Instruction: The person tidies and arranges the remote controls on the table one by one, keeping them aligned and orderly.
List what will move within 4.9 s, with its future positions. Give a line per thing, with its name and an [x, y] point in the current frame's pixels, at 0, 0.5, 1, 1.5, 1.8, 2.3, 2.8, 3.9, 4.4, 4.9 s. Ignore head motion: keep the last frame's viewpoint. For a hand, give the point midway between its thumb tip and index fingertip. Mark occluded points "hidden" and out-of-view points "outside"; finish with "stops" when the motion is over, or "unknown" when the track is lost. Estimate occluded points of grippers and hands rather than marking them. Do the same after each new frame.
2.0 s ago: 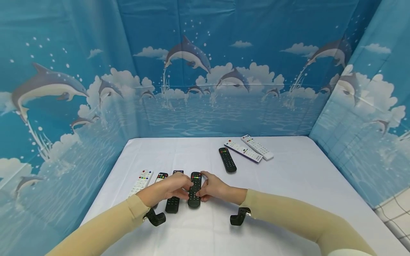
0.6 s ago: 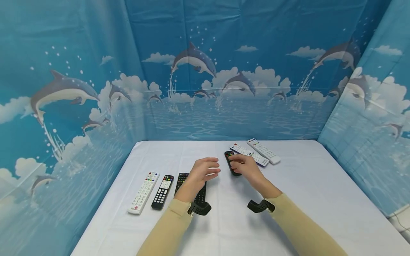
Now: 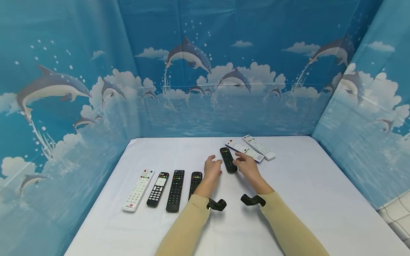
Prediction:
black remote control with rounded ends: [228, 160] [227, 160] [227, 162] [227, 161] [227, 161] [226, 161] [226, 158] [217, 175] [214, 188] [214, 191]
left hand: [225, 158] [227, 160] [230, 163] [231, 164] [231, 164] [230, 164] [229, 161] [221, 177] [217, 188] [219, 191]
right hand: [241, 158] [239, 159] [238, 162] [238, 162] [238, 162] [237, 161] [237, 157] [229, 172] [226, 184] [226, 188]

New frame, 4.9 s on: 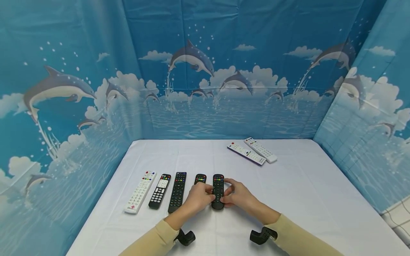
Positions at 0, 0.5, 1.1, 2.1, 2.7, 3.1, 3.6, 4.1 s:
left hand: [221, 193] [221, 192] [220, 184] [241, 157] [250, 153] [252, 156] stops
right hand: [228, 190] [229, 191] [234, 185] [269, 143] [268, 149] [268, 152] [265, 156] [263, 158]

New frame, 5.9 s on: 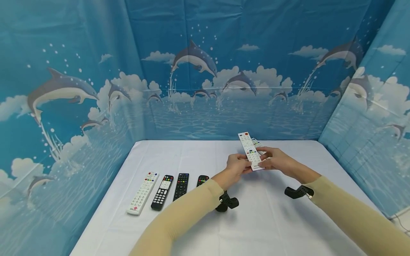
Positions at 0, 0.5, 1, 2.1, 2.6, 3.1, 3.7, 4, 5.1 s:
white remote control with purple sides: [250, 151] [252, 156] [248, 169] [240, 189] [240, 192] [240, 195] [238, 195] [236, 198] [236, 198]
left hand: [257, 160] [257, 166] [252, 176] [245, 193] [245, 194] [244, 194] [241, 189] [243, 183] [255, 153]
right hand: [264, 155] [263, 159] [259, 172] [252, 191] [252, 195] [254, 197] [255, 194] [258, 188] [277, 152]

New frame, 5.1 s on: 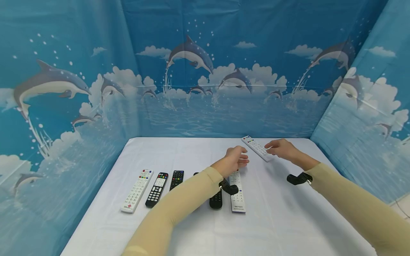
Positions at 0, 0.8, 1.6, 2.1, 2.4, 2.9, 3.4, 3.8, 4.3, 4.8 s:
white remote control with colored buttons: [258, 149] [258, 149] [254, 150] [253, 150] [254, 149] [254, 145] [255, 145] [257, 150] [262, 160] [262, 175]
left hand: [250, 151] [257, 148] [262, 153] [260, 156] [259, 154] [261, 153] [261, 154] [262, 159] [265, 168] [262, 182]
right hand: [271, 149] [276, 144] [269, 153] [266, 152] [267, 150] [267, 148] [267, 149] [269, 155] [273, 164] [273, 178]

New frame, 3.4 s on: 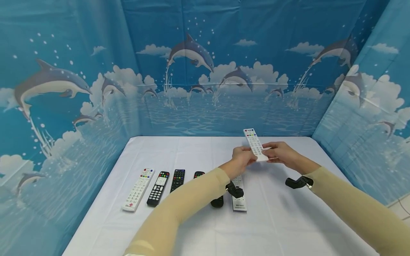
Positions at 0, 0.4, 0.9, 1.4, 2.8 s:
white remote control with colored buttons: [256, 144] [258, 149] [263, 159] [262, 174] [259, 189]
left hand: [262, 153] [263, 158] [266, 167] [263, 181] [261, 192]
right hand: [268, 148] [270, 154] [275, 162] [274, 177] [273, 193]

